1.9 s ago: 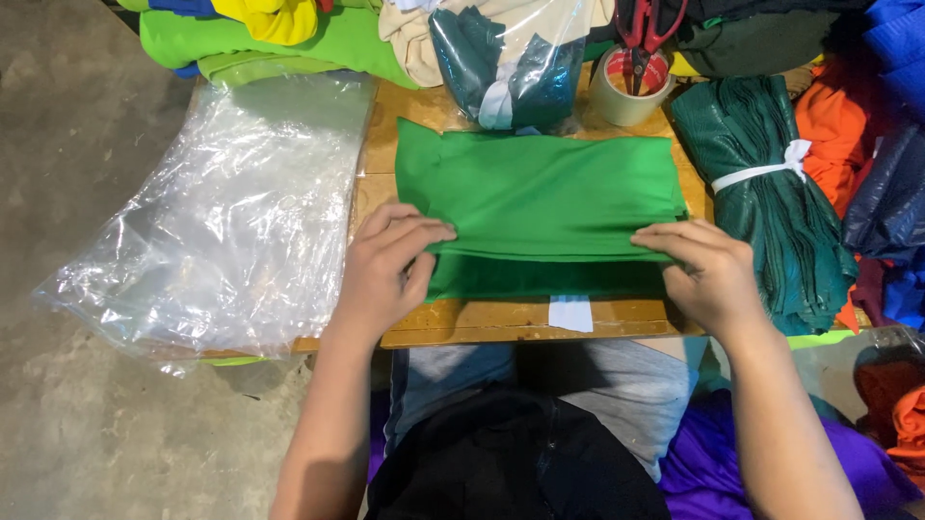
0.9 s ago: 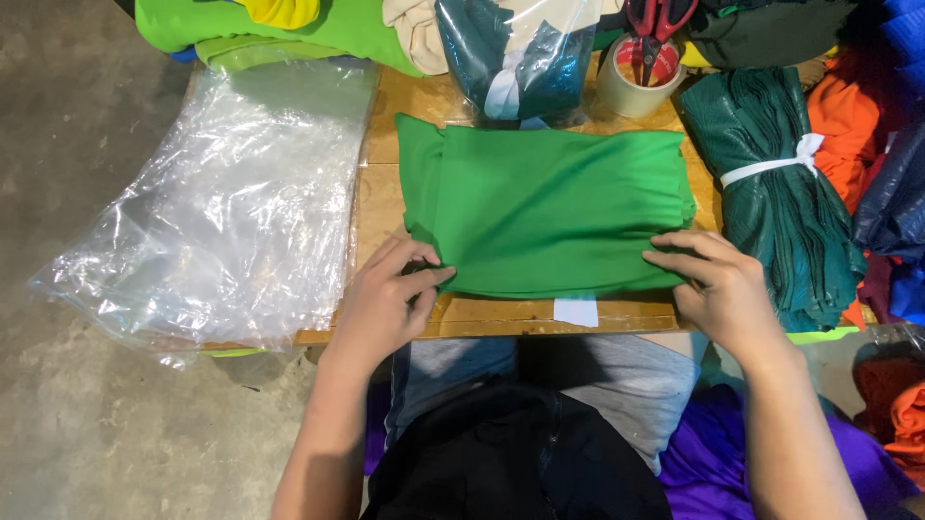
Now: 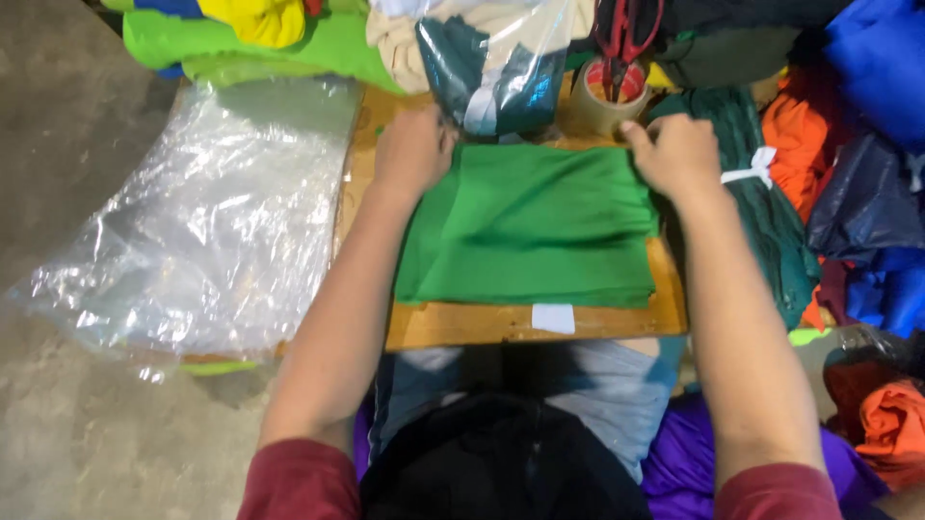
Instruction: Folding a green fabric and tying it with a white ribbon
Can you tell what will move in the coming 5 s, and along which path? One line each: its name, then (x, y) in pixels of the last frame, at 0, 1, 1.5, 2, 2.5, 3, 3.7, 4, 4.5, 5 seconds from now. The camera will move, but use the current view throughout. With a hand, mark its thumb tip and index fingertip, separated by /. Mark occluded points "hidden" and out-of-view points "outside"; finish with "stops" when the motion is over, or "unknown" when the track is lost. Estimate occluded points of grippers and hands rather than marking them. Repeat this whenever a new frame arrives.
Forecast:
left hand: (449, 140)/(439, 135) (446, 143)/(440, 136) (395, 150)/(373, 140) (429, 129)/(420, 117) (424, 111)/(426, 116) (409, 264)/(417, 258) (424, 146)/(417, 132) (429, 146)/(425, 144) (431, 130)/(431, 126) (426, 167)/(425, 158)
right hand: (628, 128)/(645, 140) (637, 122)/(634, 123) (562, 170)/(568, 143) (510, 128)/(510, 120) (505, 143)/(503, 134) (455, 195)/(445, 184) (609, 154)/(604, 147) (612, 150)/(610, 148) (620, 141)/(610, 141) (642, 167)/(630, 160)

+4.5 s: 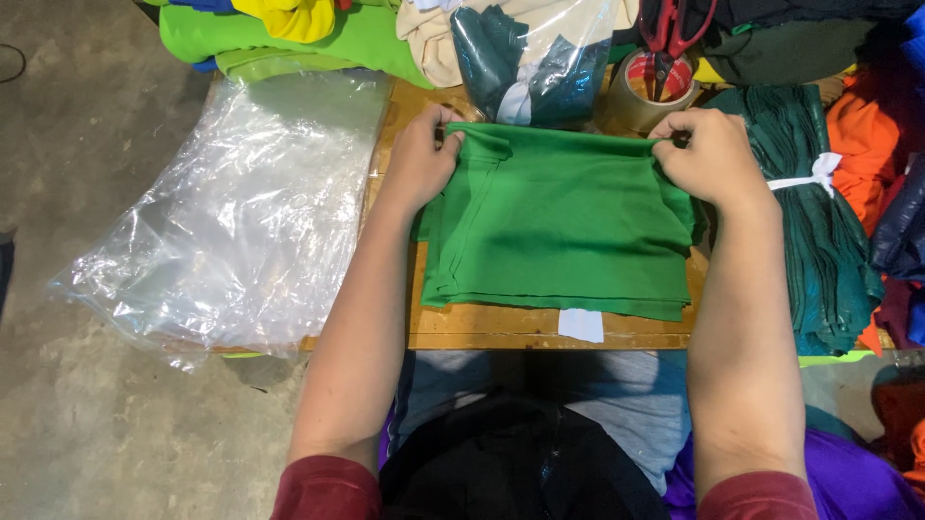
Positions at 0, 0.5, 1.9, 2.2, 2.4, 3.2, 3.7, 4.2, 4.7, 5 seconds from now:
folded green fabric: (558, 220) (563, 228) (568, 231) (570, 226) (575, 225) (563, 228) (564, 204) (564, 206) (575, 203) (583, 200)
left hand: (462, 131)/(462, 128) (456, 173)/(456, 164) (449, 225)/(468, 210) (445, 228)/(463, 216) (452, 247)/(461, 230) (475, 212)/(484, 177) (484, 158)/(489, 139) (469, 162)/(449, 136) (466, 236)/(462, 233) (485, 136)/(483, 133)
right hand: (663, 145)/(652, 145) (688, 176)/(675, 168) (691, 234)/(671, 217) (693, 234)/(671, 226) (698, 245)/(673, 240) (646, 221)/(643, 201) (658, 158)/(646, 155) (654, 177)/(647, 155) (481, 201)/(464, 168) (474, 225)/(465, 194)

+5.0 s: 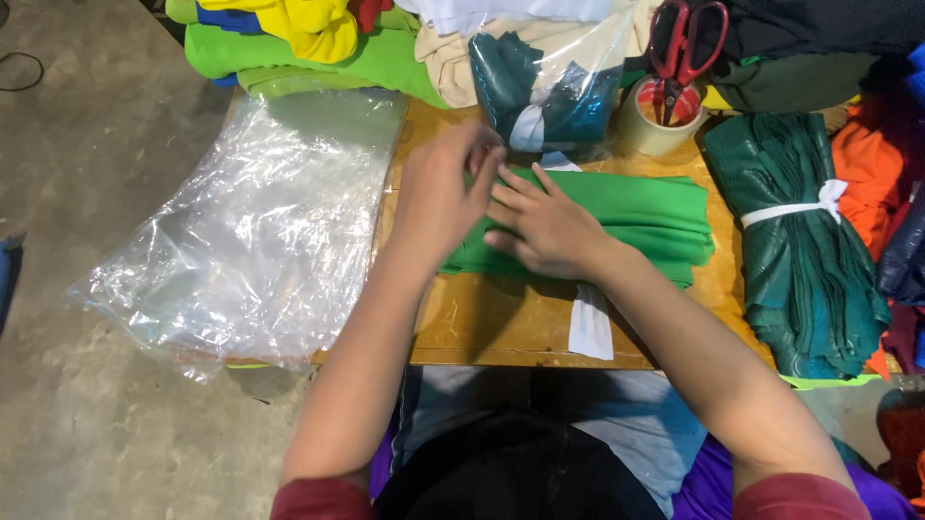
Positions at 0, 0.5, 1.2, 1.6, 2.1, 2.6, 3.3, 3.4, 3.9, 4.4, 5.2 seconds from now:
folded green fabric: (593, 220) (561, 225) (565, 216) (565, 201) (573, 190) (577, 184) (578, 214) (576, 209) (563, 212) (569, 211) (598, 187)
left hand: (498, 157)/(496, 153) (483, 178)/(481, 163) (485, 175)/(484, 169) (474, 164)/(480, 151) (475, 174)/(485, 155) (458, 179)/(479, 160) (508, 175)/(518, 140) (566, 198)/(563, 162) (526, 216)/(494, 183) (514, 179)/(482, 179) (517, 115)/(489, 145)
right hand: (484, 241)/(475, 211) (621, 188)/(619, 175) (636, 194)/(641, 185) (648, 206)/(640, 167) (659, 180)/(656, 170) (674, 185)/(659, 161) (649, 211)/(640, 166) (597, 223)/(595, 175) (606, 221)/(608, 186) (623, 236)/(626, 228) (682, 190)/(670, 184)

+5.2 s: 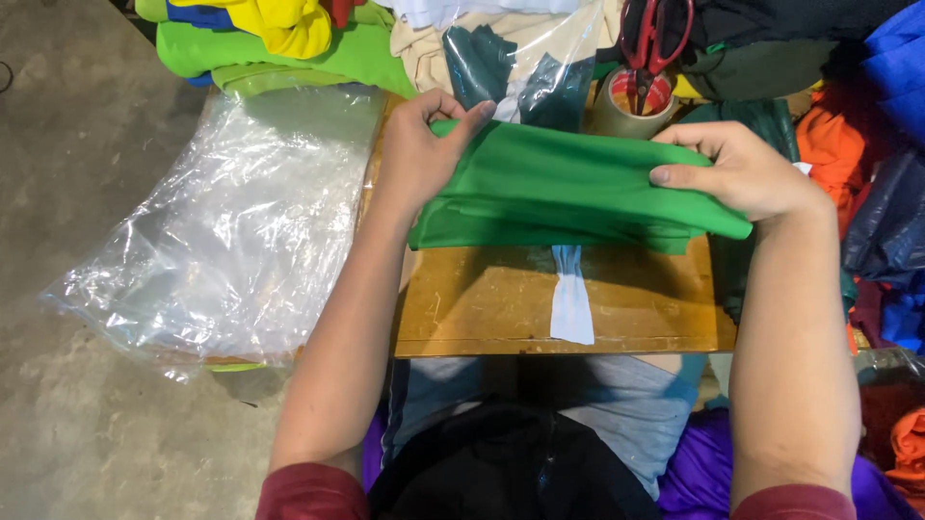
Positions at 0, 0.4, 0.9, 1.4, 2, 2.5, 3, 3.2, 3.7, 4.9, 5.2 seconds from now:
folded green fabric: (575, 176) (576, 196) (575, 203) (559, 178) (558, 289) (573, 292) (564, 293) stops
green fabric piece: (535, 234) (535, 234) (535, 234) (535, 234) (535, 234) (535, 234) (564, 209) (554, 202) (560, 182) (576, 179) (565, 177)
left hand: (490, 103)/(464, 133) (509, 176)/(487, 166) (501, 180)/(497, 161) (471, 115)/(464, 119) (446, 269)/(445, 247) (464, 272)/(457, 247) (470, 172)/(457, 168) (477, 183)/(458, 179) (464, 164)/(462, 150) (509, 202)/(514, 192) (507, 180)/(512, 172)
right hand: (653, 176)/(642, 170) (623, 191)/(617, 187) (633, 208)/(628, 214) (620, 190)/(603, 180) (627, 282)/(636, 263) (685, 239)/(725, 223) (630, 171)/(630, 165) (629, 190)/(638, 176) (637, 168)/(637, 155) (646, 151)/(647, 135) (609, 160)/(608, 151)

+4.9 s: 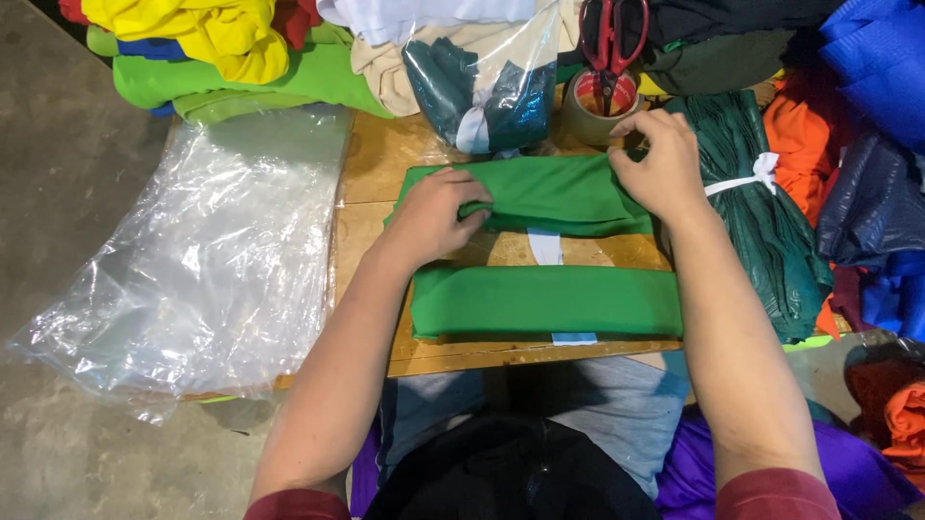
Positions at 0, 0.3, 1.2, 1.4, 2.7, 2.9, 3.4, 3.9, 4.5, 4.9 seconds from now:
green fabric piece: (538, 195) (527, 196) (519, 193) (522, 194) (560, 147) (582, 122) (550, 235) (528, 244) stops
left hand: (484, 215)/(488, 204) (480, 193)/(484, 185) (496, 202)/(489, 191) (496, 210)/(489, 189) (446, 49)/(448, 46) (438, 28)/(445, 16) (464, 100)/(463, 102) (469, 161)/(464, 145) (452, 151)/(452, 137) (451, 151)/(445, 142)
right hand: (619, 152)/(617, 136) (581, 166)/(579, 157) (549, 194)/(545, 192) (551, 187)/(549, 190) (725, 52)/(724, 53) unknown

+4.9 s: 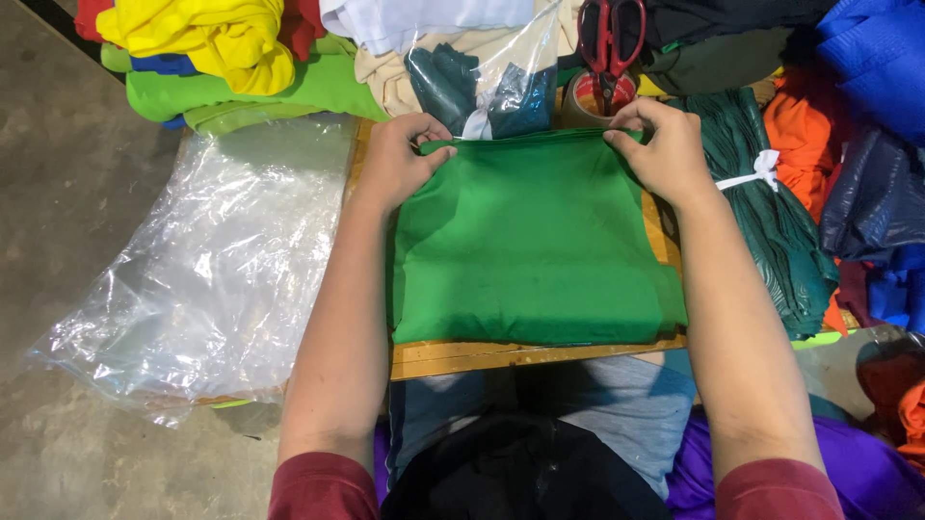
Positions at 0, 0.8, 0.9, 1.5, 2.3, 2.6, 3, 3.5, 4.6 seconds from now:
green fabric piece: (532, 240) (522, 248) (516, 254) (512, 249) (531, 249) (526, 253) (526, 254) (520, 255) (519, 259)
left hand: (453, 151)/(448, 142) (393, 293)/(376, 286) (404, 301)/(377, 292) (401, 307)/(387, 306) (462, 326)/(470, 319) (461, 353)/(447, 313) (418, 342)/(430, 333) (422, 365)/(428, 368) (417, 358)/(427, 364)
right hand: (607, 134)/(615, 129) (553, 148)/(557, 148) (501, 163)/(503, 159) (429, 181)/(423, 172) (462, 170)/(461, 174) (451, 171)/(451, 157) (462, 177)/(456, 170) (446, 178)/(437, 157) (452, 175)/(460, 178)

